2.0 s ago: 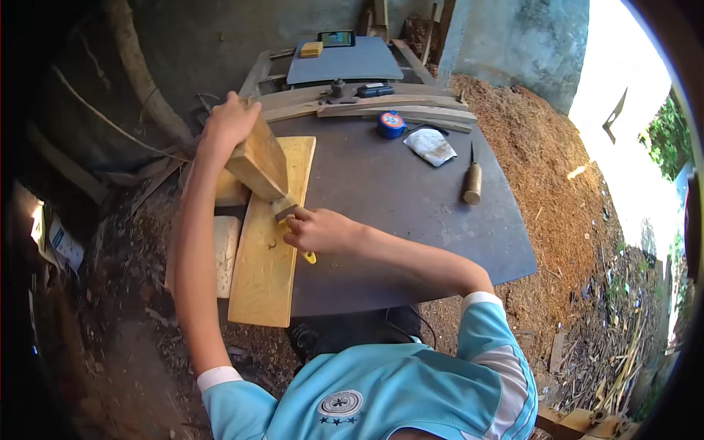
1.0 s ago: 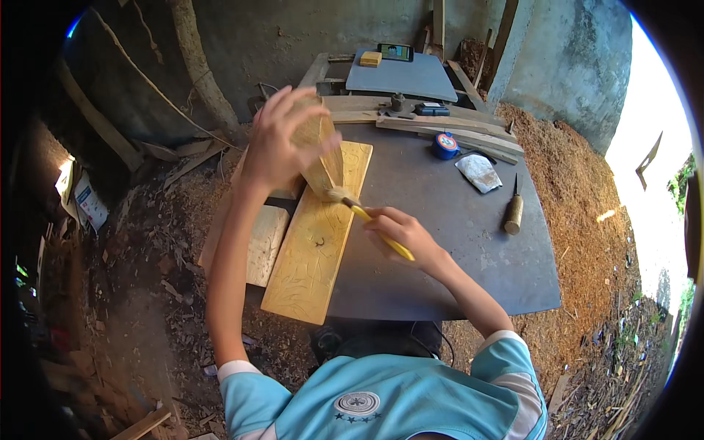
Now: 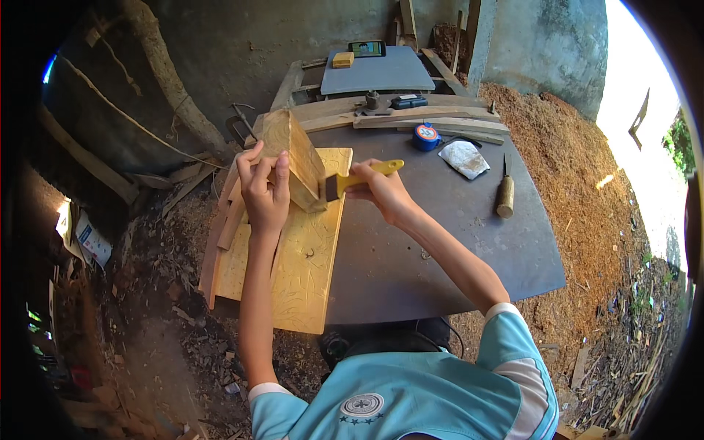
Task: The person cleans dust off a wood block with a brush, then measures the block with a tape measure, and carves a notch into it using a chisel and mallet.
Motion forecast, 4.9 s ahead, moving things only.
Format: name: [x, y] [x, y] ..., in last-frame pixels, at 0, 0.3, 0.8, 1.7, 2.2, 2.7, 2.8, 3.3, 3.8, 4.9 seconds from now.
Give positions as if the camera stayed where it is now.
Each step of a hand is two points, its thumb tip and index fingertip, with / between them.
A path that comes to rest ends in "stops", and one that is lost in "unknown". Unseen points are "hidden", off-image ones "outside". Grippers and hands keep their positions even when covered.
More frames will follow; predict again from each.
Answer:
yellow-handled paintbrush: [352, 181] [348, 142] [384, 189] [444, 176] [365, 191] [389, 282] [396, 272] [572, 291] [562, 287] [412, 223]
left hand: [289, 161]/[285, 166] [299, 158]/[286, 158] [322, 193]/[281, 174] [320, 188]/[291, 175] [318, 186]/[299, 175] [317, 184]/[295, 170] [319, 184]/[296, 169] [318, 180]/[295, 166] [315, 181]/[293, 168] [301, 238]/[270, 225]
right hand: [355, 165]/[353, 173] [361, 131]/[356, 135] [383, 177]/[384, 184] [445, 165]/[443, 168] [365, 201]/[361, 198] [375, 307]/[377, 300] [379, 262]/[384, 266] [566, 283]/[564, 290] [571, 275]/[569, 279] [409, 213]/[409, 221]

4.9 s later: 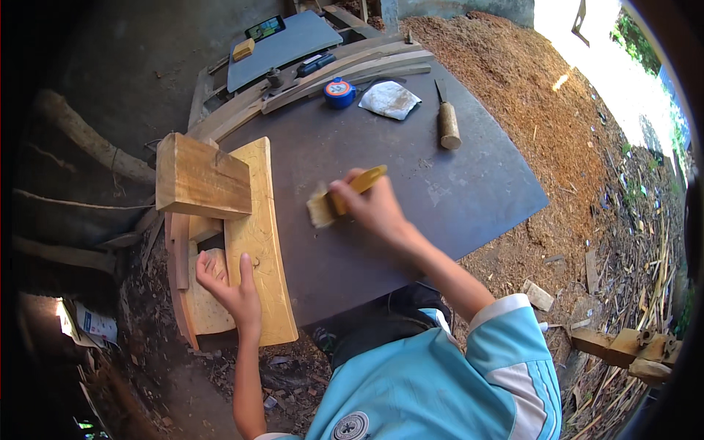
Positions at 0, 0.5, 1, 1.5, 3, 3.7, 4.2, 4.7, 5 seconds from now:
yellow-handled paintbrush: [345, 194] [560, 211] [539, 195] [305, 212] [323, 137] [504, 94] [572, 154] [541, 200] [431, 267]
wooden-handled chisel: [448, 120] [438, 105] [401, 103] [357, 39] [201, 67] [339, 125] [350, 114] [364, 115] [366, 109]
blue-backed sandpaper piece: [389, 100] [389, 100] [384, 95] [370, 65] outside [371, 89] [391, 105] [400, 112] [390, 105]
left hand: [239, 254]/[208, 252] [480, 122]/[444, 96] [396, 106]/[392, 101] [352, 66]/[341, 45] [188, 31]/[191, 36] [345, 102]/[342, 103] [362, 99]/[344, 102] [397, 108]/[390, 93] [352, 137]/[346, 126]
right hand: [337, 185]/[342, 193] [565, 203]/[558, 204] [540, 185]/[540, 192] [299, 218]/[302, 213] [318, 138]/[322, 137] [496, 108]/[501, 106] [561, 156]/[565, 155] [538, 199]/[540, 197] [430, 271]/[422, 265]

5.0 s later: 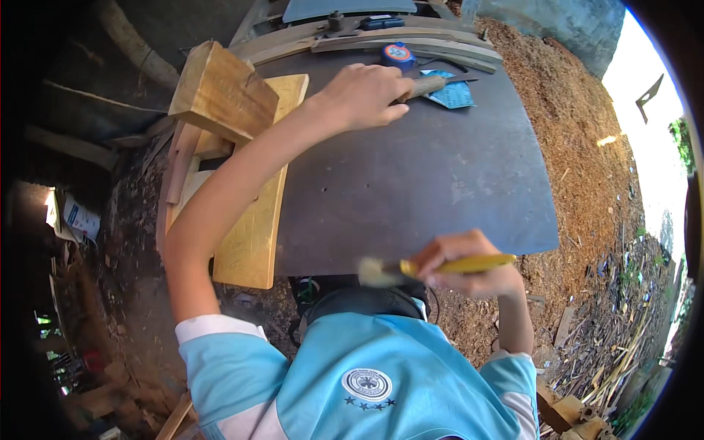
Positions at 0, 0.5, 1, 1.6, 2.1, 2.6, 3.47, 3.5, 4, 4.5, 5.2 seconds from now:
thick brown wood block: [223, 93] [223, 93] [223, 93] [220, 98] [313, 121] [382, 188] stops
yellow-handled paintbrush: [435, 267] [335, 125] [355, 128] [397, 216] [524, 194] [512, 190] [506, 189] [507, 190] [516, 192] stops
blue tape measure: [397, 57] [397, 57] [397, 57] [397, 57] [397, 57] [397, 57] [398, 62] [402, 62] [389, 90] [388, 188] [498, 197]
left hand: [401, 109]/[399, 96] [269, 288]/[278, 263] [264, 283]/[278, 265] [244, 125]/[209, 115] [302, 139]/[296, 104] [394, 168]/[398, 158] [408, 82]/[398, 46] [407, 83]/[398, 47] [403, 128]/[404, 52] [334, 147]/[370, 134] [317, 193]/[320, 196]
right hand: [432, 271]/[426, 261] [326, 127]/[329, 128] [350, 124]/[352, 125] [389, 210]/[383, 206] [527, 174]/[542, 175] [519, 174]/[534, 174] [522, 168]/[530, 172] [523, 167]/[530, 172] [450, 174]/[472, 136] [375, 188]/[433, 135] [510, 182]/[516, 166]

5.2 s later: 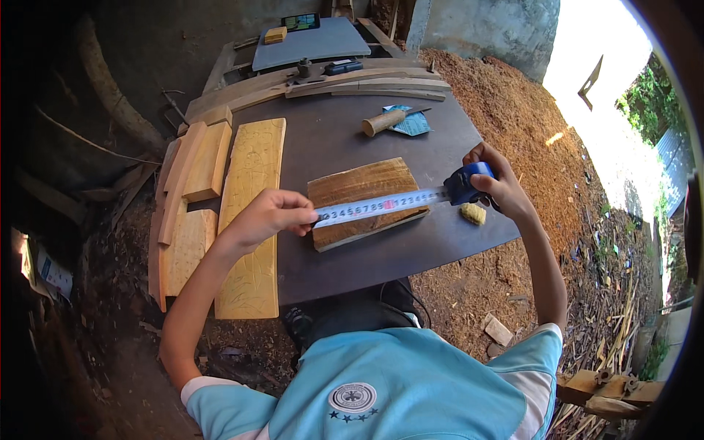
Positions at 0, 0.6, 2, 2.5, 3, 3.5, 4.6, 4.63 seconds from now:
thick brown wood block: [366, 200] [366, 200] [366, 200] [366, 200] [366, 200] [374, 201] [375, 156] [374, 156]
blue tape measure: [469, 184] [443, 191] [420, 148] [418, 148] [446, 200] [470, 219] [407, 251] [406, 254]
left hand: [315, 214]/[316, 218] [317, 240]/[311, 242] [307, 187]/[308, 187] [312, 187]/[309, 187] [328, 133]/[324, 132] [366, 230]/[362, 160] [345, 184]/[354, 135] [344, 183]/[354, 136]
right hand: [474, 176]/[475, 166] [445, 186]/[442, 181] [417, 142]/[415, 145] [414, 148]/[413, 147] [446, 215]/[423, 190] [465, 224]/[452, 205] [403, 227]/[392, 235] [403, 228]/[391, 236]

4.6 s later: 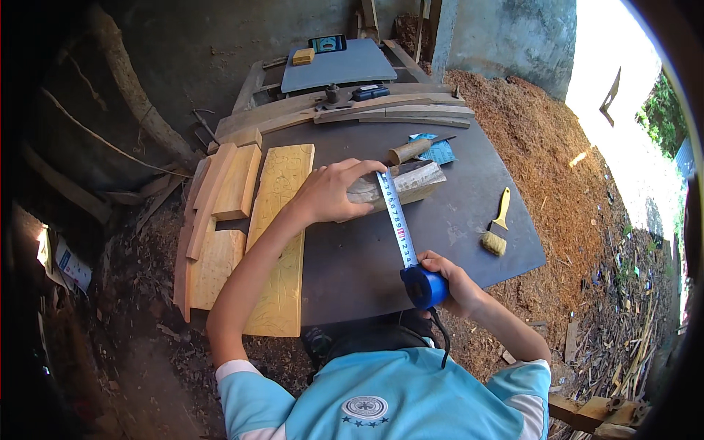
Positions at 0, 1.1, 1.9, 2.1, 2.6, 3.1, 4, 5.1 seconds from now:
thick brown wood block: [398, 187] [407, 202] [399, 191] [393, 189] [378, 227] [384, 239] stops
blue tape measure: [424, 285] [407, 244] [412, 259] [428, 252] [446, 246] [440, 240] [442, 243] [453, 240]
left hand: [368, 212]/[379, 167] [369, 228]/[394, 200] [369, 215]/[388, 180] [370, 215]/[386, 172] [356, 235]/[350, 223] [370, 212]/[370, 204] [370, 265]/[365, 258] [370, 264]/[361, 263]
right hand: [423, 258]/[411, 265] [411, 233]/[397, 226] [421, 237]/[403, 234] [442, 231]/[421, 226] [454, 224]/[436, 224] [429, 228]/[416, 227] [431, 234]/[433, 236] [445, 224]/[443, 233]

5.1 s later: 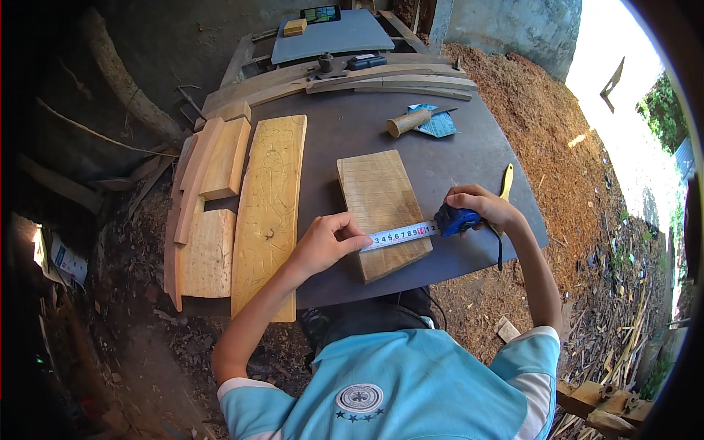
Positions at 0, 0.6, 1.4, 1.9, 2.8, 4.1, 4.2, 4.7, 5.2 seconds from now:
blue tape measure: [458, 218] [449, 223] [422, 155] [421, 157] [430, 161] [403, 298] [401, 301] [404, 296] [408, 296]
left hand: [369, 242]/[359, 242] [370, 242]/[354, 240] [352, 172]/[345, 172] [351, 173]/[343, 172] [349, 159]/[344, 158] [388, 161]/[383, 163] stops
right hand: [449, 200]/[446, 210] [441, 210]/[435, 215] [414, 133]/[414, 142] [418, 132]/[414, 145] [428, 145]/[424, 149] [407, 305]/[397, 285] [400, 315]/[395, 289] [410, 321]/[395, 288] [421, 294]/[390, 291]

